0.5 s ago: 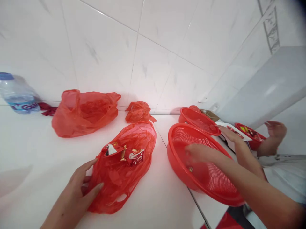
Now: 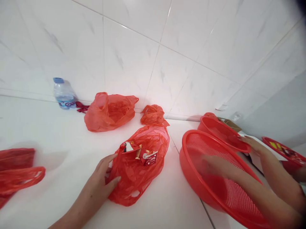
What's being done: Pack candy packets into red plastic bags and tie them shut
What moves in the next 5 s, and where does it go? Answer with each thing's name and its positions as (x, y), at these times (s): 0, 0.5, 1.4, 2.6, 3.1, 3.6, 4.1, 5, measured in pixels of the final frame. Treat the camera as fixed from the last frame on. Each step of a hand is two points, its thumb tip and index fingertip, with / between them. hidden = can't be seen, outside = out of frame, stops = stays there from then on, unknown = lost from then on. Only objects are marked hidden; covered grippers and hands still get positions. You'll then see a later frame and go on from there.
red plastic bag: (138, 165) (138, 164) (137, 166) (131, 137) (125, 153) (113, 149) (138, 137) (133, 145)
bunch of red and gold candy packets: (141, 154) (141, 154) (141, 154) hidden (115, 154) (116, 152) (121, 153) (129, 155)
small red candy packet: (206, 165) (207, 150) hidden hidden hidden hidden hidden hidden
left hand: (118, 174)/(117, 156) (113, 180)/(120, 157) (110, 182)/(119, 157) (103, 93)/(99, 63) (61, 170)/(12, 139) unknown

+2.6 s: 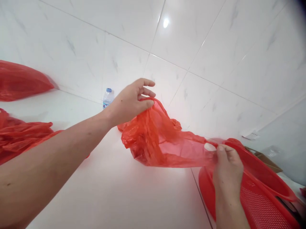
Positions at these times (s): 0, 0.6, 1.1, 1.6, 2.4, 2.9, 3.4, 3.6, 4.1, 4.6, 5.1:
red plastic bag: (158, 140) (149, 153) (138, 148) (160, 143) (154, 149) (151, 158) (152, 152) (152, 155) (152, 158) stops
bunch of red and gold candy packets: hidden (140, 152) (139, 152) (142, 154) (148, 157) hidden hidden hidden hidden hidden hidden
left hand: (151, 105)/(153, 86) (111, 150)/(95, 123) unknown
right hand: (219, 147)/(216, 145) (178, 173)/(181, 157) (163, 159)/(165, 143) (180, 154)/(180, 143) (189, 151)/(183, 144) (173, 149)/(170, 147) (167, 142)/(168, 146) (157, 150)/(155, 137) (152, 146)/(151, 143) (160, 147)/(159, 137) (163, 144)/(159, 148)

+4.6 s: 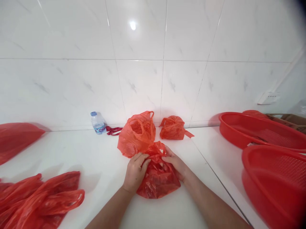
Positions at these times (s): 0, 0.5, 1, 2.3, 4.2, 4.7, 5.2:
red plastic bag: (158, 175) (159, 175) (159, 175) (162, 177) outside outside outside
left hand: (149, 159)/(150, 157) (149, 160)/(150, 160) (150, 159)/(148, 165) (152, 164)/(154, 166) outside unknown
right hand: (161, 159)/(158, 145) (163, 155)/(162, 161) (159, 160)/(160, 161) (168, 153)/(169, 148) (169, 152)/(169, 151) (169, 154)/(167, 152) (161, 155)/(163, 142)

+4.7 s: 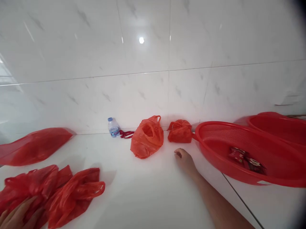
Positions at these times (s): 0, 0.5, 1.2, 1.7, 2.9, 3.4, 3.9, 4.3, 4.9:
red plastic bag: (13, 185) (27, 187) stops
orange-red plastic bag stuffed with bags: (147, 138) (147, 138) (147, 137) (154, 143) (154, 146) (147, 141) (139, 134) stops
small orange-red plastic bag: hidden hidden hidden hidden (173, 149) (218, 155) (182, 178) (172, 178) (161, 157)
right hand: (177, 155)/(174, 154) (169, 155)/(170, 144) (156, 152)/(157, 141) (154, 152)/(151, 149) (187, 149)/(186, 153) (195, 148)/(194, 151) (183, 154)/(185, 158) (188, 154)/(189, 158) (193, 152)/(195, 157)

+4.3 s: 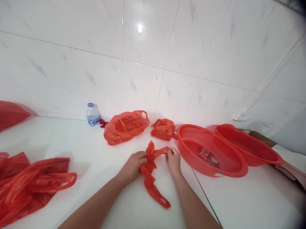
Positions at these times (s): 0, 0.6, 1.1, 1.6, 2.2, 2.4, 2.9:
small orange-red plastic bag: (151, 170) (143, 151) (137, 150) (141, 149) (141, 153) stops
left hand: (146, 167)/(150, 166) (123, 145)/(124, 147) (113, 145)/(113, 140) (133, 154)/(131, 144) (131, 153)/(132, 150) stops
right hand: (168, 150)/(169, 154) (173, 149)/(173, 153) (171, 149)/(170, 149) (169, 151)/(167, 148) (150, 158)/(146, 154) (150, 160)/(144, 158) (151, 160)/(147, 154)

